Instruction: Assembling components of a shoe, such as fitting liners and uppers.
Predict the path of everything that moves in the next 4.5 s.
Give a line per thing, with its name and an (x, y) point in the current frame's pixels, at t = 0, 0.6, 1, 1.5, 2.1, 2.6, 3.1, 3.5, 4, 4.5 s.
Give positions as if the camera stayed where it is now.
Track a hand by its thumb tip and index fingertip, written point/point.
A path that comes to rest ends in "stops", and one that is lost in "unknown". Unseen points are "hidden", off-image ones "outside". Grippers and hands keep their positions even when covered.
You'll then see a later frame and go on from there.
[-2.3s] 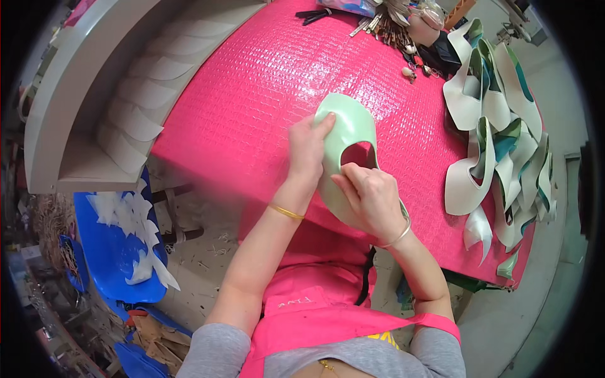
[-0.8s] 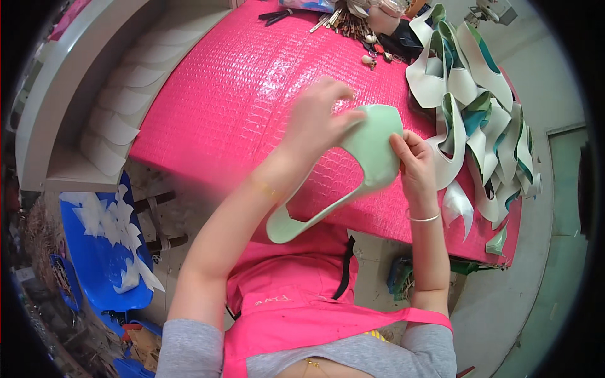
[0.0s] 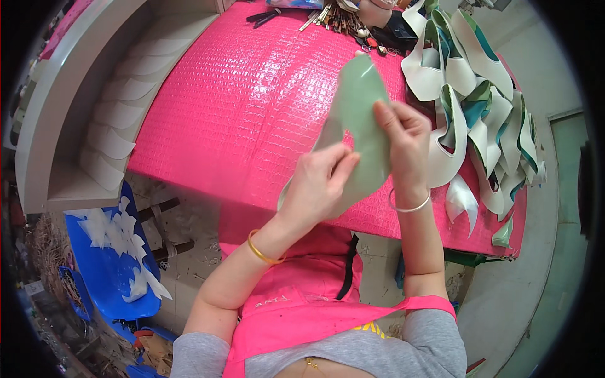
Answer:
mint green shoe upper: (357, 137) (378, 153) (550, 199) (506, 233) stops
white shoe upper with green and teal lining: (446, 142) (446, 142) (446, 142) (446, 142) (442, 124) (363, 131) (349, 160) (320, 171) (306, 144) (306, 144)
white shoe upper with green and teal lining: hidden hidden hidden hidden (417, 158) (445, 113) stops
stack of white toe liners: (462, 201) (462, 201) (462, 201) (462, 201) (462, 201) (462, 201) (462, 201) (462, 201) (466, 216) (421, 213)
left hand: (354, 157)/(350, 161) (347, 236)/(348, 216) (394, 340)/(404, 323) (459, 349)/(455, 343) (440, 103)/(427, 101) (348, 110)/(356, 105) (305, 223)/(316, 218) (303, 146)/(308, 121) (467, 185)/(471, 142) (439, 207)/(437, 192)
right hand: (377, 103)/(369, 115) (395, 91)/(379, 93) (539, 220)/(539, 215) (502, 220)/(501, 229) (435, 71)/(429, 69) (434, 85)/(433, 88) (363, 148)/(334, 148) (385, 184)/(381, 168) (474, 234)/(475, 225) (453, 232)/(452, 217)

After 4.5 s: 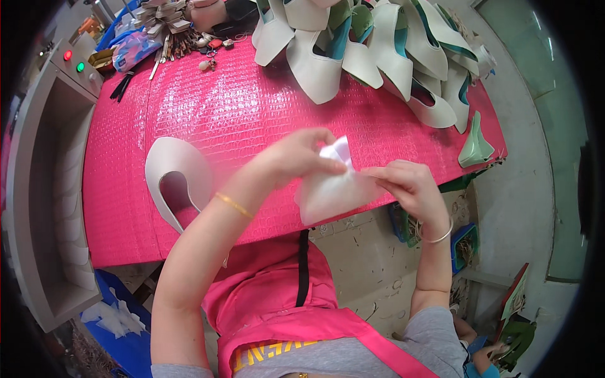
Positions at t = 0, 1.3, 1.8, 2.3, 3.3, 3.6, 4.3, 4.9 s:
white shoe upper with green and teal lining: (180, 184) (180, 184) (180, 184) (180, 184) (180, 184) (180, 184) (183, 245) (188, 240)
stack of white toe liners: (336, 184) (374, 161) (368, 161) stops
white toe liner: hidden (424, 243) (379, 184) (315, 199) (335, 240) (228, 160) (190, 206) (197, 198)
white toe liner: hidden hidden hidden (344, 183) (312, 147) stops
left hand: (345, 171)/(339, 154) (375, 117)/(359, 85) (354, 178)/(358, 172) (324, 170)/(321, 171) (323, 244)/(314, 228) (120, 169)/(131, 179) (177, 244)/(169, 220) (168, 225)/(173, 223)
right hand: (383, 188)/(372, 172) (453, 251)/(458, 239) (417, 179)/(410, 170) (370, 208)/(365, 199) (341, 216)/(343, 193) (246, 133)/(229, 140) (183, 184)/(178, 194) (183, 178)/(177, 185)

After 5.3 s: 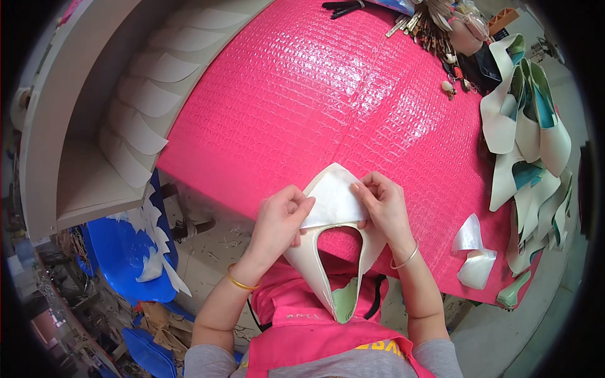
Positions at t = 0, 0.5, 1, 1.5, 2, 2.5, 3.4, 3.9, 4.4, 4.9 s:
white shoe upper with green and teal lining: (337, 236) (335, 238) (334, 234) (344, 227) (354, 238) (412, 143) (412, 143) (412, 143) (412, 143) (422, 137)
white toe liner: (334, 199) (331, 197) (331, 196) (334, 200) (360, 220) (434, 91) (434, 91) (434, 91) (434, 91) (431, 106)
left hand: (312, 201)/(306, 211) (298, 205)/(289, 204) (298, 242)/(308, 223) (308, 239)/(314, 221) (356, 223)/(368, 189) (240, 21)/(240, 19) (242, 18)/(237, 19) outside outside (409, 206)/(431, 179)
right hand: (356, 185)/(357, 193) (351, 184)/(356, 189) (336, 251)/(329, 213) (357, 181)/(348, 154) (401, 231)/(408, 195) (454, 116)/(454, 106) outside outside outside/(266, 19) (508, 208)/(500, 188)

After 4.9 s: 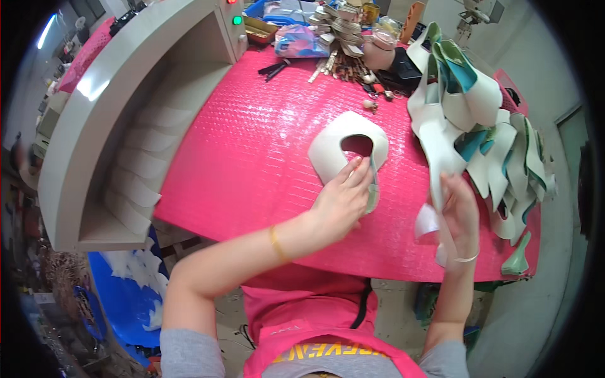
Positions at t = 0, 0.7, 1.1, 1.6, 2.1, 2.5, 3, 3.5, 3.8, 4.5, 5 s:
white shoe upper with green and teal lining: (348, 151) (347, 134) (339, 136) (361, 156) (365, 154) (368, 128) (339, 136) (338, 148) (344, 157) (326, 190) (344, 176)
white toe liner: (350, 125) hidden hidden hidden hidden hidden (328, 97) (334, 104) (350, 118) (323, 132) (333, 140)
long white heel stiffener: (442, 210) (400, 167) (387, 159) (385, 138) (400, 119) (394, 89) (381, 186) (360, 225) (356, 192) (333, 223) (345, 201)
left hand: (354, 209)/(364, 181) (344, 151)/(365, 155) (326, 134)/(375, 144) (374, 100)/(387, 120) (388, 62)/(399, 96) (394, 90)/(384, 86) (352, 194)/(358, 187) (338, 206)/(348, 195) (342, 229)/(346, 218) (335, 238)/(328, 194) (327, 235)/(325, 219)
right hand: (444, 176)/(432, 164) (402, 173)/(413, 134) (388, 165)/(393, 132) (366, 190)/(416, 149) (381, 176)/(424, 143) (371, 167)/(400, 146) (400, 199)/(405, 179) (379, 257)/(386, 253) (369, 154)/(370, 146) (330, 184)/(343, 165) (361, 152)/(359, 152)

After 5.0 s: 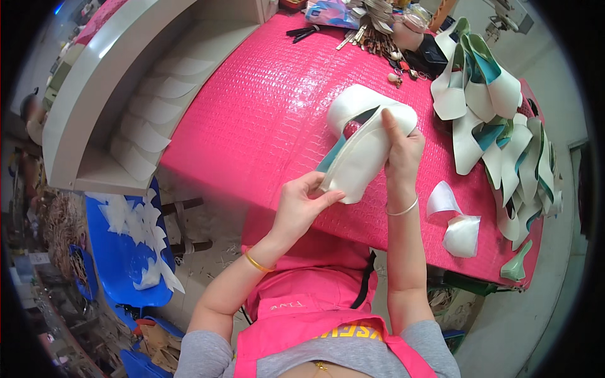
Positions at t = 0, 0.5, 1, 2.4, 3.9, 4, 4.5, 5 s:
white shoe upper with green and teal lining: (361, 137) (366, 145) (313, 122) (324, 110) (313, 135) (356, 135) (343, 115) (332, 136)
white toe liner: (354, 101) hidden hidden (320, 76) (311, 201) (341, 201) hidden hidden
long white heel stiffener: (361, 161) (363, 164) (306, 133) (325, 117) hidden hidden hidden hidden
left hand: (338, 194)/(338, 178) (335, 174)/(350, 174) (259, 95)/(297, 110) (312, 139)/(321, 128) (268, 73)/(296, 72) (276, 72)/(313, 70) (318, 141)/(344, 134) (303, 161)/(328, 159)
right hand: (381, 113)/(378, 114) (395, 90)/(372, 107) (320, 171)/(314, 162) (325, 145)/(321, 117) (351, 59)/(338, 66) (381, 44)/(355, 54) (359, 61)/(360, 77) (344, 146)/(367, 135)

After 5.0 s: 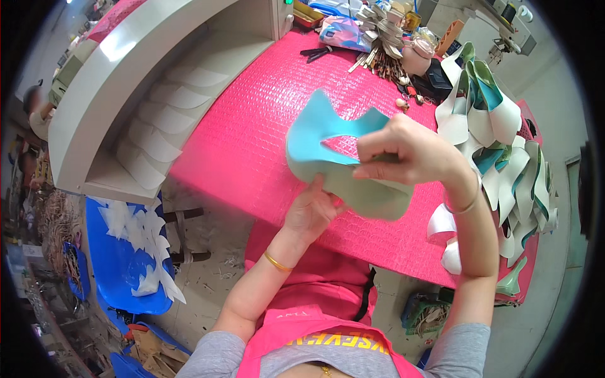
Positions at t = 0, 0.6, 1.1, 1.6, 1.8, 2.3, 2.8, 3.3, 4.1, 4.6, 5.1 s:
white shoe upper with green and teal lining: (348, 161) (342, 173) (341, 130) (336, 154) (332, 152) (331, 154) (329, 157) (330, 155) (378, 147) (381, 148) (373, 146)
left hand: (317, 183)/(340, 181) (349, 204)/(352, 194) (357, 161)/(354, 159) (336, 192)/(335, 189) (340, 189)/(334, 184) (340, 177)/(327, 175) (344, 204)/(347, 184) (358, 202)/(365, 185) (378, 189)/(379, 176) (380, 197)/(379, 179) (384, 192)/(385, 177)
right hand: (362, 174)/(382, 164) (372, 204)/(365, 182) (391, 158)/(393, 154) (367, 193)/(366, 191) (364, 180)/(366, 177) (354, 181)/(361, 168) (359, 177)/(357, 168) (369, 172)/(369, 166) (396, 145)/(393, 127) (396, 162)/(395, 157) (390, 159)/(388, 153)

